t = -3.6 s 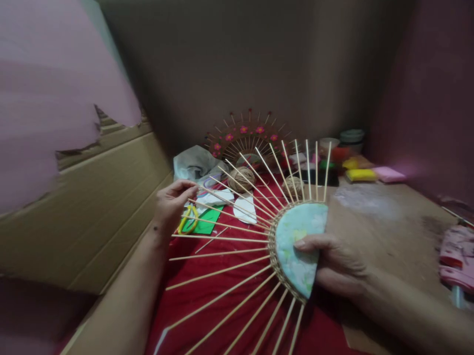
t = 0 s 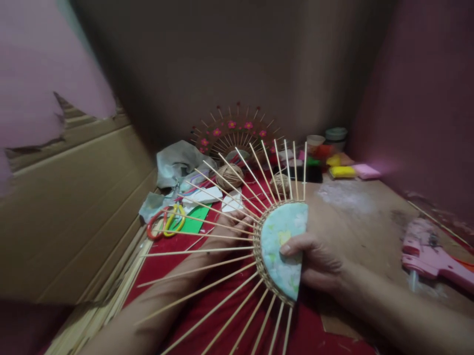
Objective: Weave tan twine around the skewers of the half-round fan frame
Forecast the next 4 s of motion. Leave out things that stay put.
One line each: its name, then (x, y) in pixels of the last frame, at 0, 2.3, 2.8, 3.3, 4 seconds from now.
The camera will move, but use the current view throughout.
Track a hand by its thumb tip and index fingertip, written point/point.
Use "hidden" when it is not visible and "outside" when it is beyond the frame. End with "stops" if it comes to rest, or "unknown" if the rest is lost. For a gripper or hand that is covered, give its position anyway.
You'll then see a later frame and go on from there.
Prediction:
half-round fan frame with skewers: (272, 247) (280, 226) (280, 227) (279, 228) (276, 232)
right hand: (287, 256)/(264, 233) (292, 217)/(285, 209) (290, 220)/(282, 208) (288, 221)/(283, 211) (285, 222)/(283, 213)

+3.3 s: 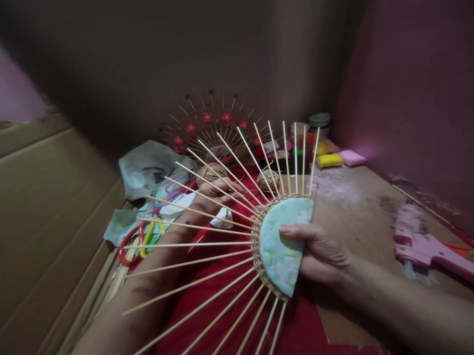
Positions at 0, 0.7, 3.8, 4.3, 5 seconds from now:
half-round fan frame with skewers: (271, 241) (269, 245) (269, 252) stops
strand of tan twine: hidden (220, 188) hidden hidden (233, 189)
right hand: (281, 232)/(274, 218) (278, 232)/(275, 221) (281, 247)/(269, 230) (281, 249)/(267, 231) (279, 248)/(270, 234)

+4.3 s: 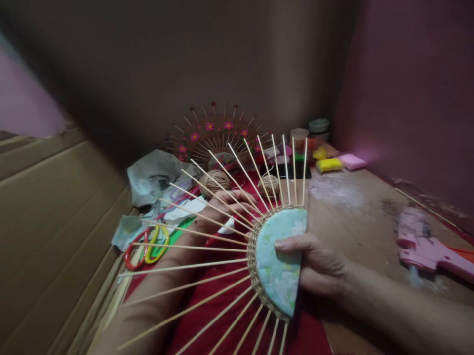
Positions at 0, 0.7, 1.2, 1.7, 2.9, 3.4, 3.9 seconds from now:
half-round fan frame with skewers: (267, 256) (267, 258) (267, 256) (265, 256) (295, 189) (267, 179) (259, 190)
right hand: (280, 253)/(267, 235) (278, 252)/(269, 238) (275, 245)/(270, 237) (277, 249)/(268, 237) (308, 188)/(302, 184) (286, 216)/(284, 198) (299, 193)/(288, 181)

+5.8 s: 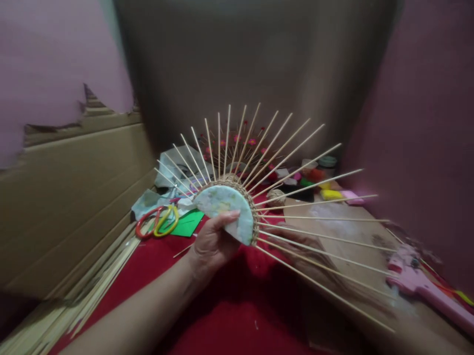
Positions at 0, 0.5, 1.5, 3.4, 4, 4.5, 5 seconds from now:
half-round fan frame with skewers: (227, 200) (226, 199) (211, 193) (239, 188) (231, 205) (228, 204) (224, 201)
strand of tan twine: hidden hidden (298, 205) (280, 200) hidden hidden hidden
left hand: (238, 215)/(238, 206) (237, 214)/(236, 208) (222, 206)/(221, 193) (249, 201)/(248, 189) (240, 214)/(243, 205) (237, 213)/(238, 203) (234, 209)/(234, 200)

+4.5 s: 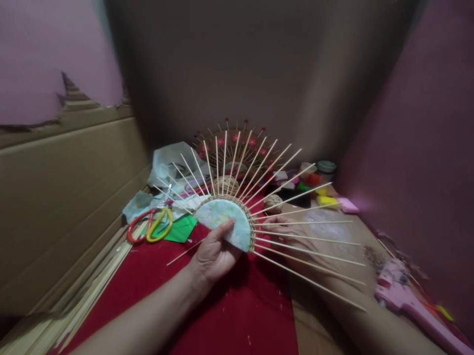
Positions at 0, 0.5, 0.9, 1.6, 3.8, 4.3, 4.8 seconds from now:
half-round fan frame with skewers: (226, 212) (222, 210) (217, 207) (201, 197) (224, 211) (225, 210) (218, 206)
strand of tan twine: hidden hidden (277, 218) (276, 210) hidden hidden (262, 226)
left hand: (234, 222)/(236, 212) (231, 218)/(232, 208) (226, 215)/(226, 206) (213, 205)/(211, 196) (235, 221)/(236, 214) (234, 218)/(237, 215) (225, 213)/(224, 206)

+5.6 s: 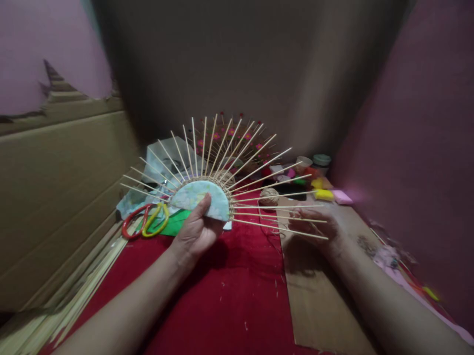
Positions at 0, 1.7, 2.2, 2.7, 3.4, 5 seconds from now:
half-round fan frame with skewers: (201, 192) (199, 189) (205, 193) (209, 196) (219, 202) (221, 205)
strand of tan twine: (274, 213) (265, 214) (257, 217) (248, 227) (256, 241) (257, 234)
left hand: (211, 197)/(211, 188) (206, 194)/(209, 185) (210, 197)/(211, 192) (214, 200)/(216, 195) (228, 208)/(237, 209) (231, 211)/(235, 208)
right hand: (300, 213)/(303, 216) (293, 226)/(301, 230) (288, 212)/(284, 210) (250, 233)/(255, 241) (245, 239)/(249, 245) (240, 234)/(230, 235)

